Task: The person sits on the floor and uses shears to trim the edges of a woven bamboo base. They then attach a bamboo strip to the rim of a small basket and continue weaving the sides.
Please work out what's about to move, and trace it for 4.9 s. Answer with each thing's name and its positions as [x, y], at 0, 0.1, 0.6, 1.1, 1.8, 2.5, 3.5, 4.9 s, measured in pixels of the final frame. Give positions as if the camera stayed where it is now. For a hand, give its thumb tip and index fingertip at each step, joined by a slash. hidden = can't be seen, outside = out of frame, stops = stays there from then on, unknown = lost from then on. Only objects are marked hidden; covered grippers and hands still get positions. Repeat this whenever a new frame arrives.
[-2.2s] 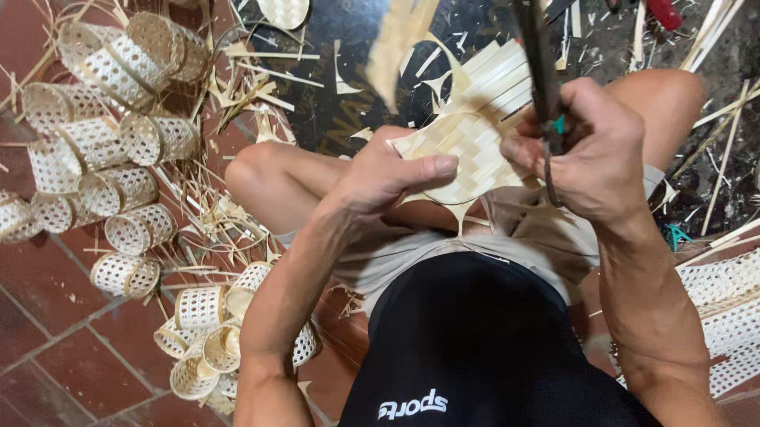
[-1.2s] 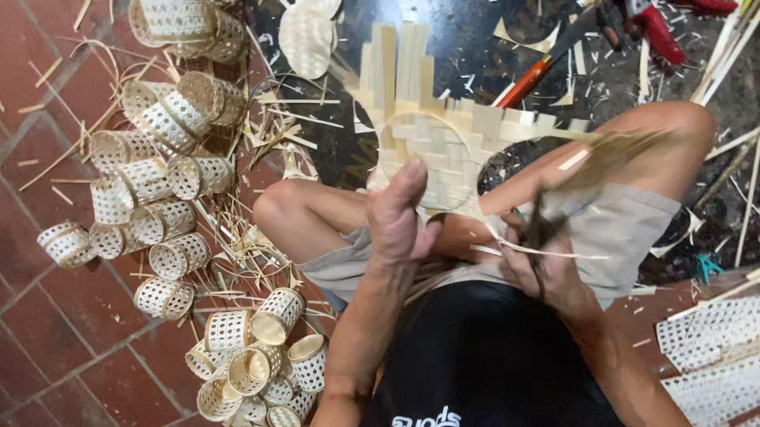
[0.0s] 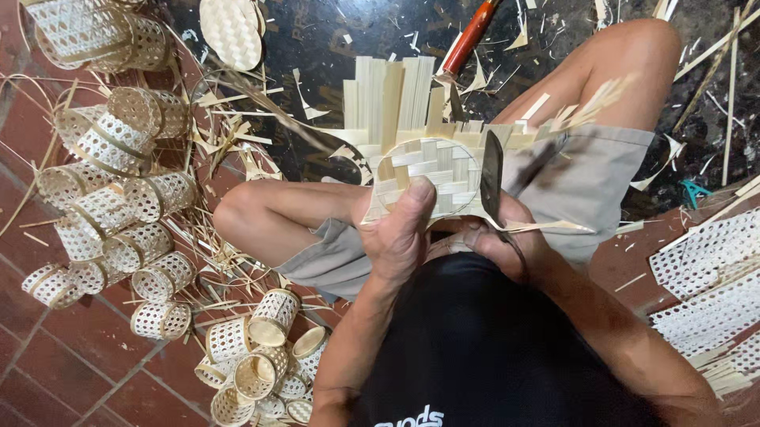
large metal shears: [492, 190] [489, 185] [486, 182] [490, 182] [485, 202] [485, 195] [475, 200] [487, 188]
round woven bamboo template disc: [427, 176] [426, 175] [424, 177] [423, 180] [402, 190] [419, 199] [418, 214] [393, 231]
woven bamboo base sheet: [416, 145] [414, 145] [416, 148] [418, 150] [398, 155] [421, 172] [418, 208] [390, 231]
left hand: [417, 185]/[422, 192] [416, 182]/[422, 186] [416, 185]/[425, 159] [415, 187]/[433, 171] [396, 198]/[407, 180] [414, 208]/[429, 191] [415, 217]/[429, 201] [394, 239]/[420, 211]
right hand: [472, 240]/[444, 194] [471, 241]/[440, 196] [470, 234]/[447, 199] [516, 247]/[502, 231] [502, 235]/[477, 218] [496, 257]/[485, 238] [503, 253]/[476, 223] [478, 216]/[467, 209]

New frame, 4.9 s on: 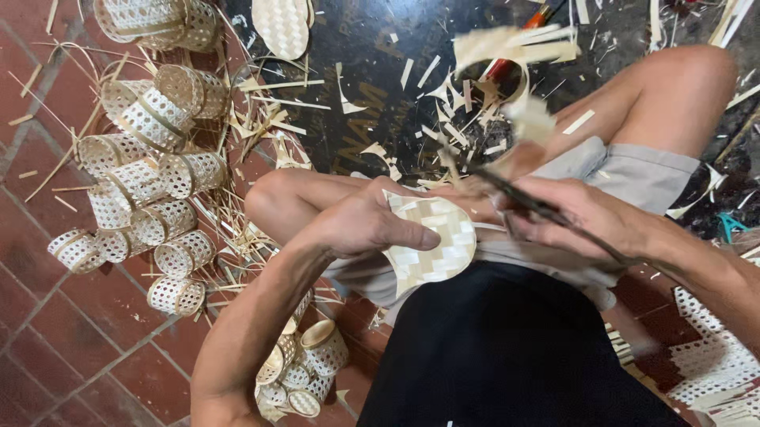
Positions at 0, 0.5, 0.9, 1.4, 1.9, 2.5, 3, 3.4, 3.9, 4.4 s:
large metal shears: [528, 204] [588, 88] [632, 114] [488, 149] [492, 149] [498, 158] [507, 178] [511, 186] [516, 190] [517, 200]
round woven bamboo template disc: [433, 237] [457, 191] [455, 138] [428, 136] [426, 144] [429, 160] [436, 178] [441, 186] [447, 200] [444, 213]
woven bamboo base sheet: [430, 237] [452, 187] [448, 127] [418, 128] [417, 137] [424, 153] [430, 170] [437, 178] [444, 193] [442, 210]
left hand: [436, 245]/[462, 220] [399, 200]/[432, 190] [465, 148]/[459, 119] [433, 145]/[426, 129] [432, 151]/[427, 135] [440, 167]/[443, 153] [449, 188]/[456, 167] [451, 196]/[462, 173] [458, 208]/[469, 192] [453, 225]/[462, 214]
right hand: [517, 231]/[504, 223] [498, 188]/[507, 153] [495, 162]/[525, 123] [478, 215]/[468, 189] [486, 215]/[477, 200] [504, 221]/[499, 209] [512, 227]/[494, 208] [514, 225]/[498, 202] [521, 229]/[503, 204] [540, 234]/[506, 210]

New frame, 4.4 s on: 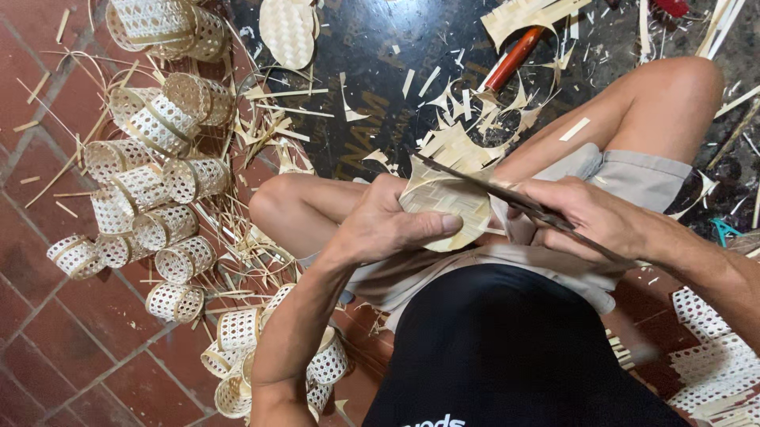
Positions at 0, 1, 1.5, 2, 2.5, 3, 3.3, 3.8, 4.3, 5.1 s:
large metal shears: [517, 202] [503, 206] [536, 139] [612, 119] [560, 125] [481, 171] [492, 158] [498, 171] [505, 183] [505, 167]
round woven bamboo template disc: [446, 213] [435, 233] [409, 188] [448, 141] [412, 130] [406, 147] [433, 157] [435, 169] [430, 180] [429, 176]
woven bamboo base sheet: [444, 210] [436, 230] [412, 185] [452, 135] [417, 124] [413, 142] [435, 155] [437, 167] [433, 178] [432, 174]
left hand: [455, 225]/[464, 215] [442, 249]/[457, 213] [417, 199]/[426, 184] [428, 174]/[445, 140] [418, 131]/[413, 111] [415, 149]/[412, 133] [441, 159]/[443, 142] [444, 175]/[448, 154] [441, 187]/[451, 160] [439, 182]/[446, 161]
right hand: [539, 235]/[506, 212] [515, 236]/[517, 213] [494, 204]/[493, 180] [481, 155]/[504, 135] [462, 179]/[474, 141] [475, 224]/[464, 203] [475, 220]/[475, 206] [498, 225]/[486, 203] [517, 223]/[491, 196] [514, 194]/[502, 181]

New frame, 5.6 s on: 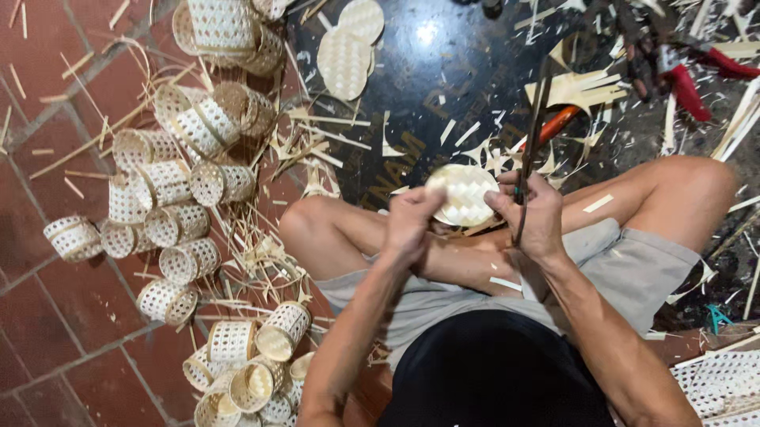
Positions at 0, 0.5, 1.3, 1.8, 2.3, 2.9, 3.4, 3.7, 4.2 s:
large metal shears: [531, 148] [736, 229] [744, 242] outside [734, 263] [708, 263] [751, 266] outside outside
round woven bamboo template disc: [465, 196] [629, 234] [653, 238] [654, 249] [651, 248] [655, 244] [628, 251] outside outside
woven bamboo base sheet: [458, 196] [344, 90] stops
left hand: [444, 191]/[450, 196] [419, 146]/[392, 102] [340, 43]/[350, 16] [461, 139]/[471, 113] [401, 219]/[428, 194] [395, 166]/[411, 130] [414, 224]/[437, 211] [332, 190]/[343, 176] [355, 196]/[352, 186]
right hand: [491, 196]/[501, 180] [649, 240]/[659, 230] [670, 239]/[675, 231] [669, 250]/[674, 241] [661, 250]/[665, 245] [671, 246]/[675, 244] [635, 256]/[648, 257] [747, 307]/[757, 311] outside

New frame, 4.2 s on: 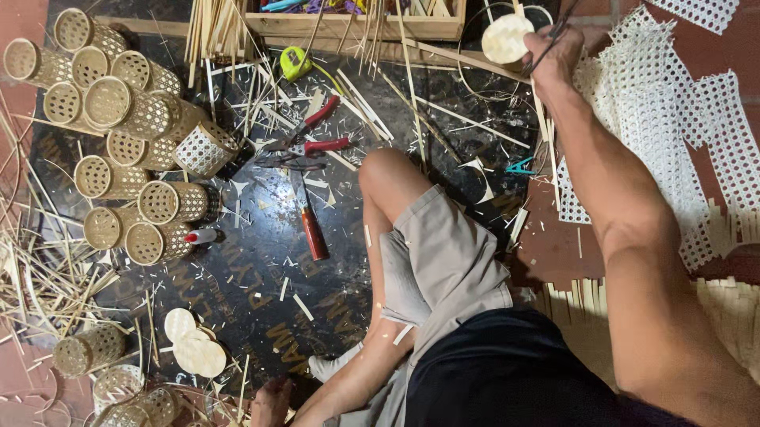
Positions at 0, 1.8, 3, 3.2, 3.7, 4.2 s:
large metal shears: [558, 30] hidden hidden hidden [437, 8] [437, 8]
round woven bamboo template disc: [507, 38] hidden hidden hidden [433, 2] [433, 2]
left hand: [293, 375]/[288, 371] [274, 344]/[271, 346] outside outside outside [327, 309]/[319, 308]
right hand: [521, 25]/[530, 27] [402, 49]/[392, 37] [301, 300]/[296, 295] [305, 302]/[305, 296] [307, 248]/[303, 240] [357, 151]/[370, 132]

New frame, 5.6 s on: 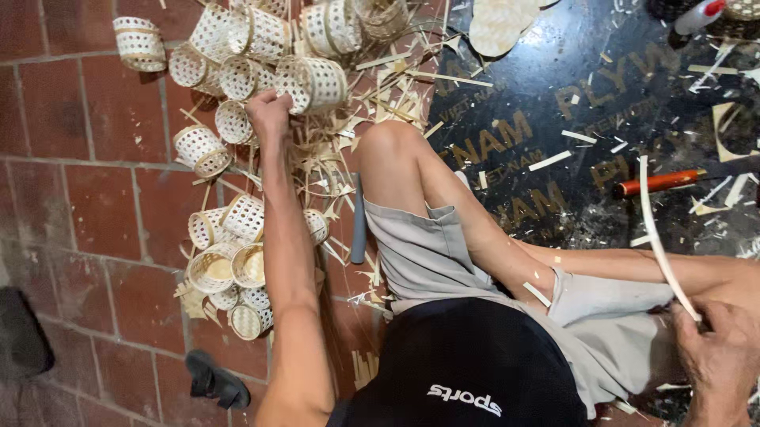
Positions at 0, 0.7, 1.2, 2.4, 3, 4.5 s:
small woven bamboo basket: [311, 85] [555, 213] [556, 224] [576, 234] [576, 234] [560, 228]
long bamboo strip: [659, 243] [699, 274] stops
curled bamboo rim strip: hidden hidden hidden [568, 244] [584, 266] [554, 231]
left hand: [290, 91]/[291, 93] [546, 196]/[545, 179] [536, 204]/[538, 198] [531, 220]/[544, 215] [540, 243]/[554, 231] [536, 219]/[537, 203]
right hand: [685, 311]/[696, 312] [585, 210]/[588, 206] [590, 221]/[596, 219] [611, 258]/[623, 248] [633, 293]/[631, 280] [585, 223]/[594, 217]

